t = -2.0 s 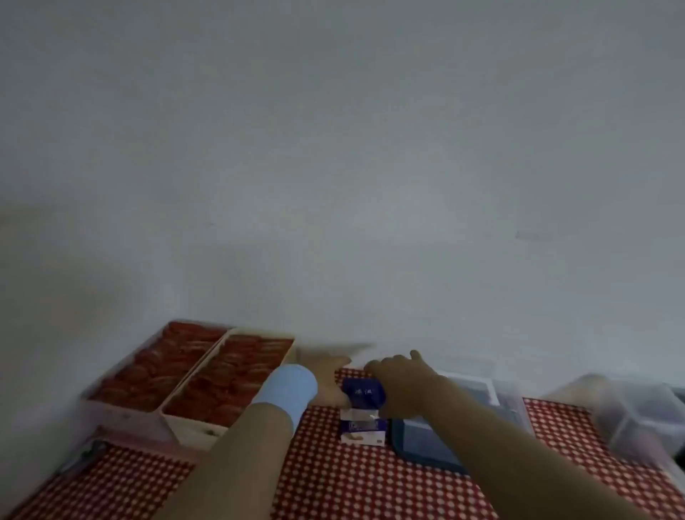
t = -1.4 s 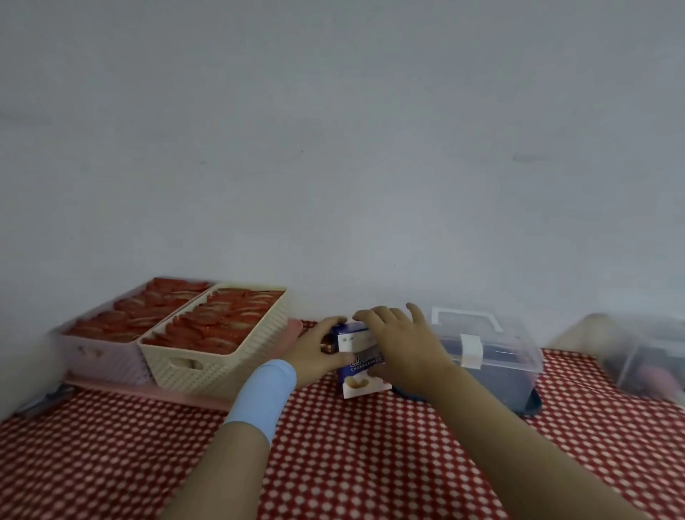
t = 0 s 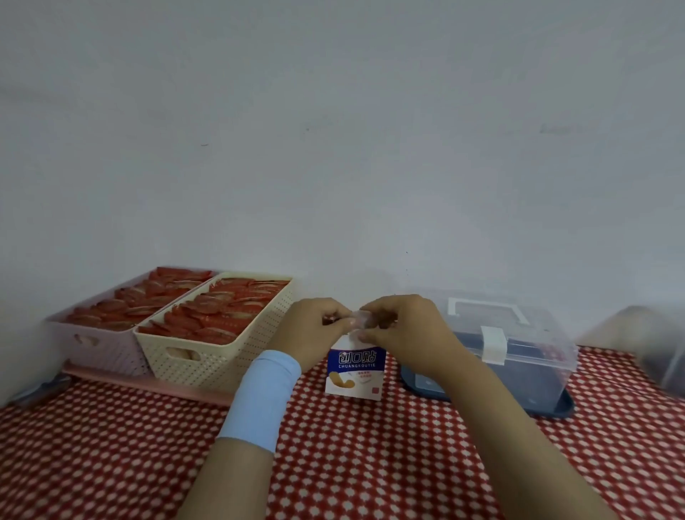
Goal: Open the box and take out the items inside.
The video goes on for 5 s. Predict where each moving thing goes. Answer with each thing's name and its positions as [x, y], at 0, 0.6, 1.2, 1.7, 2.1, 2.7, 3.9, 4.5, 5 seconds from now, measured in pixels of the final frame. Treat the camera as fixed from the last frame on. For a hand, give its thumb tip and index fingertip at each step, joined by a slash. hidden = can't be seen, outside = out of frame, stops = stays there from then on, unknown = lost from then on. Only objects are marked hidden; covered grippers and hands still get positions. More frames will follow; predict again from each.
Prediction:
blue and white bandage box: [355, 362] [352, 360] [349, 366] [350, 366] [355, 363] [355, 362] [376, 344] stops
transparent storage box with hinged lid: [489, 350] [489, 350] [489, 350] [489, 350] [489, 350] [489, 350] [471, 350] [489, 342] [489, 327]
left hand: [355, 317]/[357, 322] [357, 334]/[355, 302] [336, 286]/[327, 307] [343, 310]/[353, 302] [339, 311]/[348, 296] [363, 349]/[353, 309] [465, 351]/[473, 318] [480, 329]/[482, 302] [462, 265]/[466, 245]
right hand: [358, 328]/[357, 315] [363, 305]/[362, 311] [371, 306]/[378, 300] [357, 317]/[354, 323] [374, 308]/[363, 288] [377, 322]/[370, 302] [488, 358]/[480, 323] [509, 291]/[535, 301] [508, 328]/[505, 291]

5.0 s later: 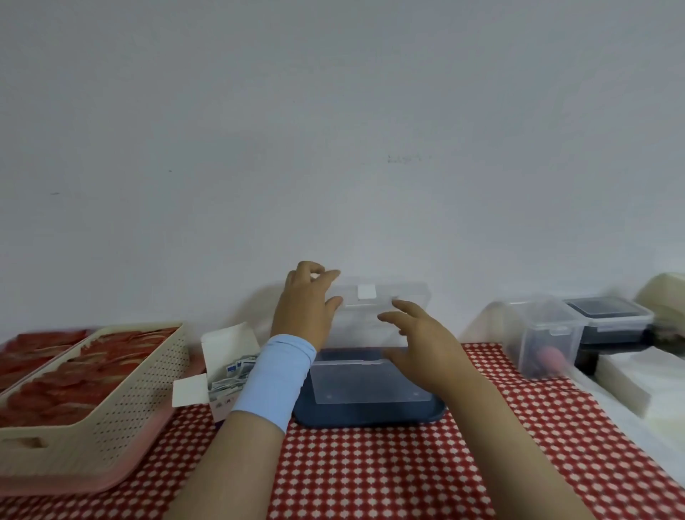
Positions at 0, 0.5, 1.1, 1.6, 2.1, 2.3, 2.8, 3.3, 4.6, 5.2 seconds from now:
blue and white bandage box: [229, 390] [229, 390] [229, 390] [229, 390] [233, 409] [231, 406] [225, 392] [220, 395] [213, 404] [213, 404]
stack of wrapped bandages: hidden hidden hidden hidden hidden hidden hidden [241, 356] [262, 336] [254, 347]
left hand: [333, 292]/[336, 271] [342, 342]/[343, 276] [359, 363]/[359, 327] [358, 352]/[349, 316] [245, 426]/[238, 345] [234, 407]/[236, 342] [239, 383]/[235, 331] [243, 380]/[229, 324] [213, 316]/[225, 308] [255, 335]/[275, 334]
right hand: [380, 346]/[376, 309] [394, 348]/[391, 305] [408, 368]/[385, 302] [402, 364]/[387, 323] [277, 368]/[254, 328] [273, 375]/[252, 341] [252, 339]/[255, 328] [236, 345]/[240, 341] [283, 308]/[280, 314] [267, 323]/[266, 293]

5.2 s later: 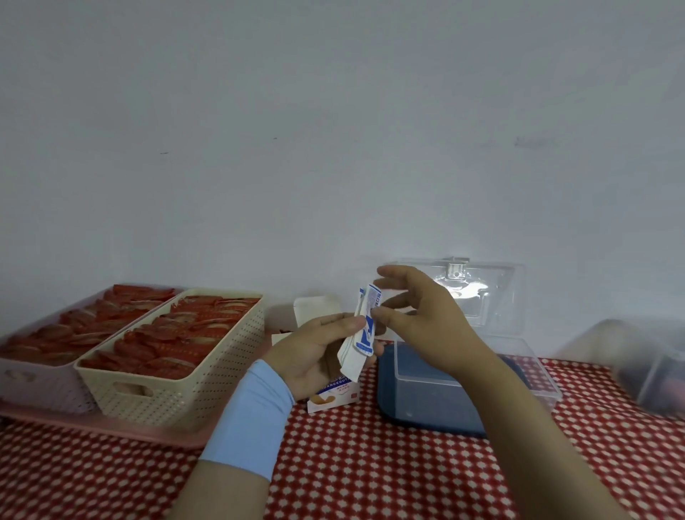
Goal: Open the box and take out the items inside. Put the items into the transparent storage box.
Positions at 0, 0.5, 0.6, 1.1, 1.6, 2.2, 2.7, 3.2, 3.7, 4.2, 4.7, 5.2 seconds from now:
stack of wrapped bandages: [361, 331] [356, 320] [354, 321] [362, 325] [357, 330] [378, 336] [390, 329] [427, 314] [427, 350] [418, 393] [409, 393] [407, 393]
left hand: [367, 319]/[384, 321] [358, 304]/[379, 304] [358, 307]/[376, 305] [368, 315]/[379, 315] [372, 330]/[371, 335] [379, 333]/[381, 337] [387, 328]/[386, 336] [344, 364]/[356, 316] [372, 321]/[375, 293] [394, 346]/[400, 360] [393, 348]/[397, 361] [393, 347]/[404, 357]
right hand: [373, 307]/[374, 276] [345, 365]/[364, 335] [343, 366]/[361, 337] [351, 367]/[372, 343] [344, 379]/[362, 349] [391, 309]/[382, 324] [392, 315]/[383, 324] [433, 302]/[427, 313] [427, 343]/[432, 351] [417, 386]/[429, 395] [419, 379]/[424, 393] [426, 373]/[427, 387]

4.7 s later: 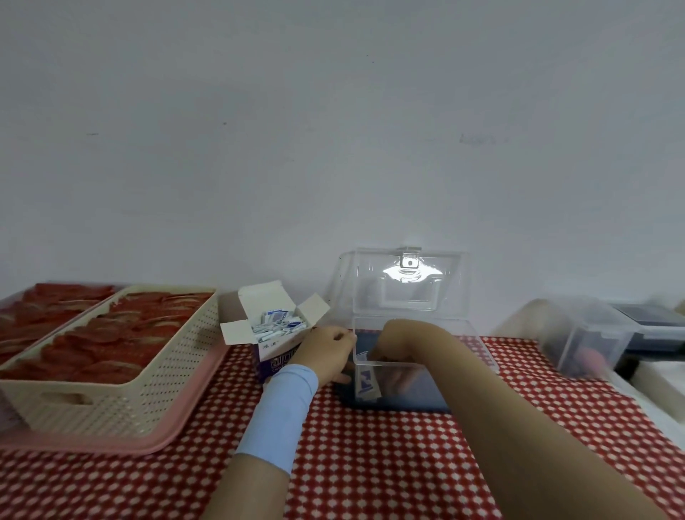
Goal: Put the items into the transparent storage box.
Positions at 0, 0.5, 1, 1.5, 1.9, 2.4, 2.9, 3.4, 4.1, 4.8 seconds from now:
blue and white bandage box: [277, 343] [277, 343] [277, 343] [277, 343] [277, 343] [256, 350] [261, 349] [276, 353] stops
stack of wrapped bandages: hidden hidden hidden hidden hidden hidden [278, 320] [278, 298] [281, 302] [278, 297]
left hand: [351, 336]/[355, 348] [351, 335]/[361, 344] [322, 297]/[331, 305] [356, 351]/[356, 352] [338, 319]/[346, 319] [278, 320]/[273, 295] [265, 312]/[267, 289] [271, 292]/[279, 292] [274, 283]/[299, 290] [273, 284]/[291, 286]
right hand: [375, 363]/[381, 376] [382, 357]/[383, 370] [387, 313]/[390, 332] [375, 348]/[377, 353] [380, 322]/[383, 333] [297, 308]/[286, 311] [277, 305]/[272, 304] [290, 283]/[281, 279] [293, 277]/[283, 273] [269, 330]/[279, 303]

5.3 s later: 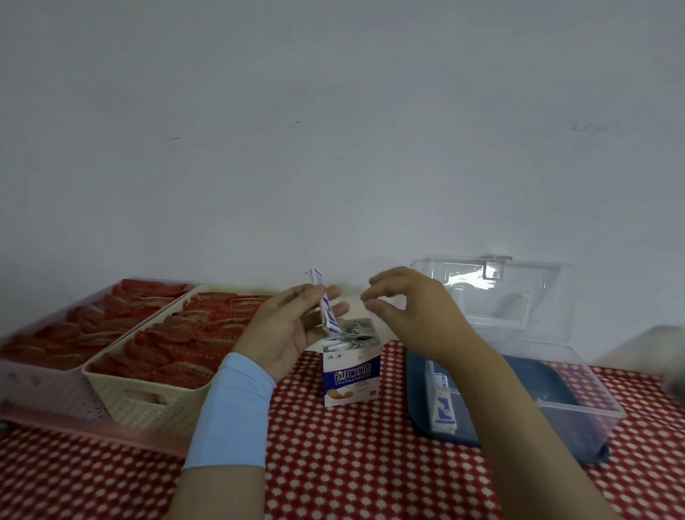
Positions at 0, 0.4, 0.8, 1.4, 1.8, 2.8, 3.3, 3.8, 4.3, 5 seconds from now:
stack of wrapped bandages: [324, 302] [322, 297] [323, 304] [360, 314] [362, 319] [357, 299] [359, 305] [367, 324] [381, 312] [439, 320]
left hand: [326, 289]/[333, 290] [332, 288]/[325, 292] [332, 294]/[326, 298] [349, 300]/[361, 308] [351, 300]/[375, 304] [357, 286]/[378, 286] [363, 311]/[370, 311] [374, 316]/[382, 317] [378, 314]/[390, 315] [436, 309]/[443, 317]
right hand: [364, 300]/[358, 297] [359, 318]/[354, 319] [359, 319]/[352, 314] [373, 296]/[365, 292] [364, 295]/[356, 283] [345, 341]/[363, 314] [345, 343]/[362, 306] [380, 298]/[366, 302] [389, 288]/[375, 288] [439, 303]/[437, 301]

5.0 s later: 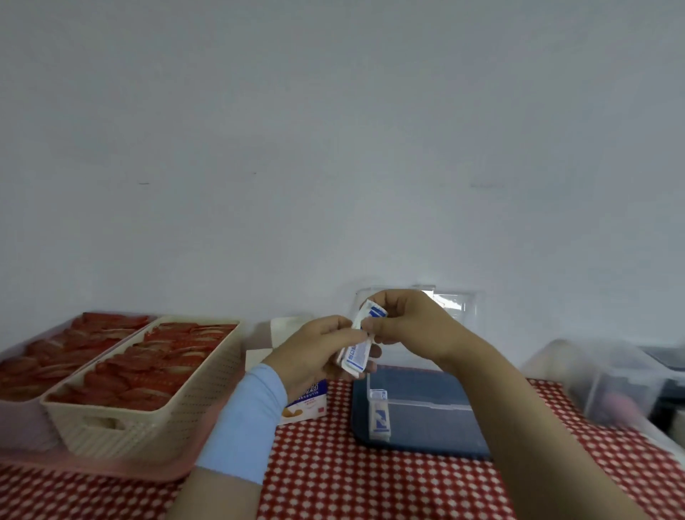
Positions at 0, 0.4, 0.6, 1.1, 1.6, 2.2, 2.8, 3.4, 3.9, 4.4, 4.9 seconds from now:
blue and white bandage box: [302, 397] [302, 397] [302, 397] [302, 397] [302, 397] [302, 397] [302, 397] [296, 389] [292, 383] [298, 387] [298, 387]
stack of wrapped bandages: [361, 339] [377, 334] [379, 334] [383, 341] [418, 351] [402, 414] [398, 417] [397, 418] hidden hidden hidden
stack of wrapped bandages: hidden hidden hidden hidden hidden hidden hidden hidden hidden [297, 349] [303, 335]
left hand: [363, 331]/[370, 338] [383, 322]/[397, 322] [381, 322]/[401, 325] [382, 334]/[400, 330] [367, 349]/[368, 366] [373, 368]/[374, 387] [374, 365]/[373, 385] [308, 328]/[319, 330] [278, 349]/[284, 329] [284, 341]/[291, 338] [296, 330]/[298, 321]
right hand: [366, 325]/[363, 324] [375, 322]/[381, 295] [368, 389]/[390, 347] [392, 315]/[382, 320] [421, 337]/[422, 339] [403, 411]/[412, 411] [407, 401]/[412, 408] [383, 326]/[379, 334] [303, 351]/[300, 350] [303, 334]/[298, 336] [304, 322]/[297, 322]

